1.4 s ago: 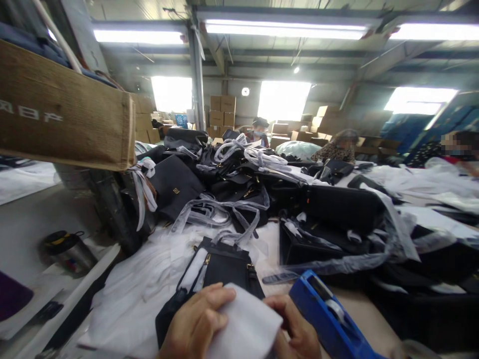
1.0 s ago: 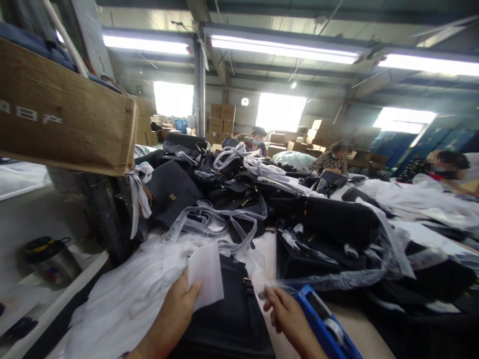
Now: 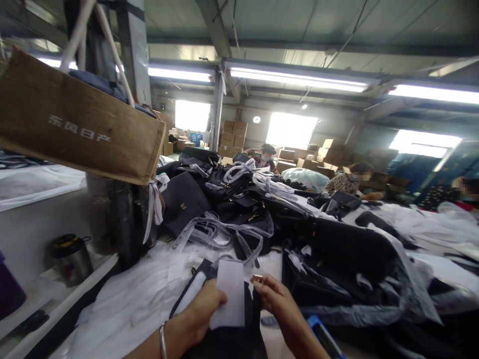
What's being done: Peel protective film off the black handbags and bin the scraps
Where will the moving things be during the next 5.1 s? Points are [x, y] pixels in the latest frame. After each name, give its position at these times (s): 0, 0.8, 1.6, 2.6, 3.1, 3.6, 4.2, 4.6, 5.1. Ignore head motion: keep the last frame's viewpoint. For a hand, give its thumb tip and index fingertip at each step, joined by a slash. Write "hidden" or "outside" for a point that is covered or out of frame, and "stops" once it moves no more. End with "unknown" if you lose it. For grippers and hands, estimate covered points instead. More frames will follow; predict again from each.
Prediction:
white protective wrapping sheet: [230, 294] [263, 309] [271, 302] [266, 302] [270, 305] [275, 304] [277, 310] [282, 316] [272, 311]
black handbag with gold zipper: [221, 324] [237, 335] [227, 333] [218, 331] [222, 334] [223, 332] [242, 321] [263, 336] [256, 314]
right hand: [254, 283]/[251, 285] [271, 282]/[270, 285] [286, 281]/[276, 276] [271, 288]/[277, 300] [276, 289]/[269, 289] [279, 297]/[276, 294] [288, 307]/[281, 300] [290, 318]/[285, 301] outside

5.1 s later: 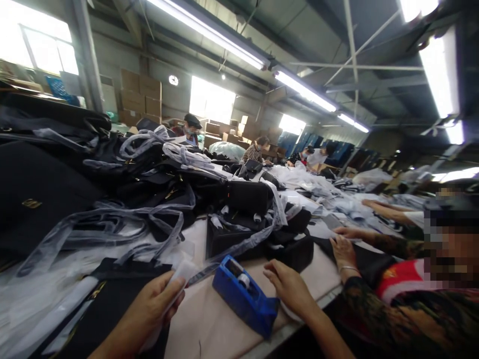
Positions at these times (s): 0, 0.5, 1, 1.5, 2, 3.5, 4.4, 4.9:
white protective wrapping sheet: [180, 276] [176, 280] [176, 281] [172, 282] [172, 283] [178, 279] stops
black handbag with gold zipper: [109, 309] [103, 315] [103, 315] [64, 351] [65, 342] [93, 328] [86, 333] [79, 350]
blue tape dispenser: [245, 296] [245, 296] [246, 300] [239, 305] hidden [246, 299] [246, 305] [247, 307]
right hand: [264, 274]/[261, 275] [274, 300]/[275, 308] [281, 308]/[285, 321] [281, 310]/[282, 317] unknown

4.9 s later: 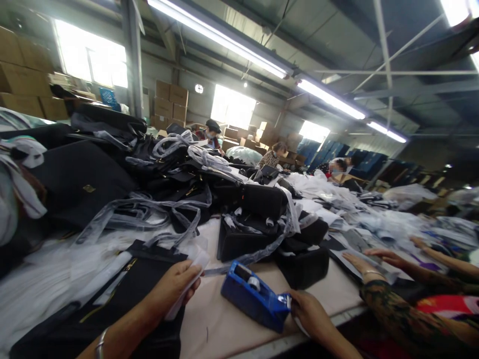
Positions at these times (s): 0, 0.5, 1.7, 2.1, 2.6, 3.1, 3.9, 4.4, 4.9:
white protective wrapping sheet: [196, 265] [199, 269] [197, 265] [180, 273] [179, 270] [185, 267] [179, 278] [178, 279] [184, 276]
black handbag with gold zipper: [123, 299] [113, 308] [109, 298] [106, 293] [105, 295] [110, 302] [108, 304] [105, 306] [106, 301]
blue tape dispenser: [255, 297] [236, 281] stops
left hand: [204, 263]/[203, 276] [207, 263]/[204, 278] [203, 265]/[204, 276] [187, 256]/[193, 268] [187, 255]/[193, 267] [197, 258]/[197, 275] [180, 269]/[186, 283] [180, 270]/[188, 291] [187, 275]/[189, 294]
right hand: [294, 309]/[286, 309] [278, 283]/[271, 269] [206, 264]/[207, 254] [194, 253]/[193, 249] [199, 249]/[192, 242] [184, 256]/[188, 259] [187, 279]/[185, 270] [177, 278]/[180, 282] [182, 285]/[180, 280]

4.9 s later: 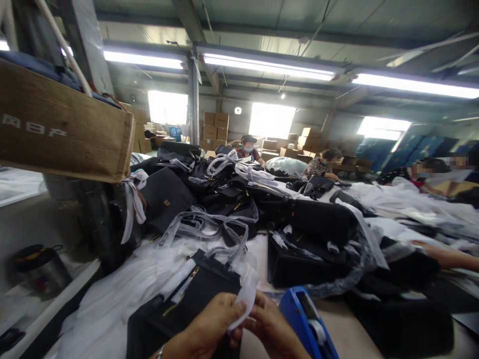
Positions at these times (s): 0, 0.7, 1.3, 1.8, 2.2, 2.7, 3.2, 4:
left hand: [248, 297]/[250, 318] [245, 310]/[245, 312] [246, 308]/[241, 320] [248, 306]/[241, 322] [250, 307]/[242, 323] [249, 307]/[242, 321] [246, 310]/[242, 318] [242, 322]/[247, 317]
right hand: [244, 307]/[240, 300] [242, 297]/[240, 306] outside outside outside outside unknown

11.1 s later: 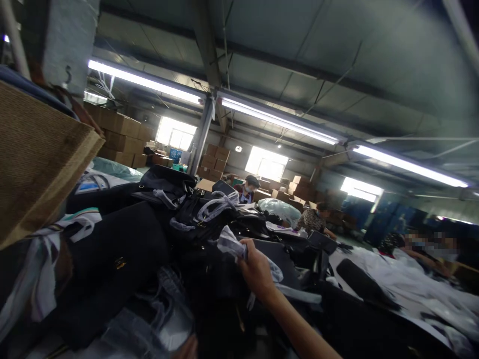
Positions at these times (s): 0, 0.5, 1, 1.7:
black handbag with plastic-wrapped straps: [239, 279] outside hidden hidden
right hand: [243, 257]/[240, 246] [207, 293]/[213, 284] outside outside

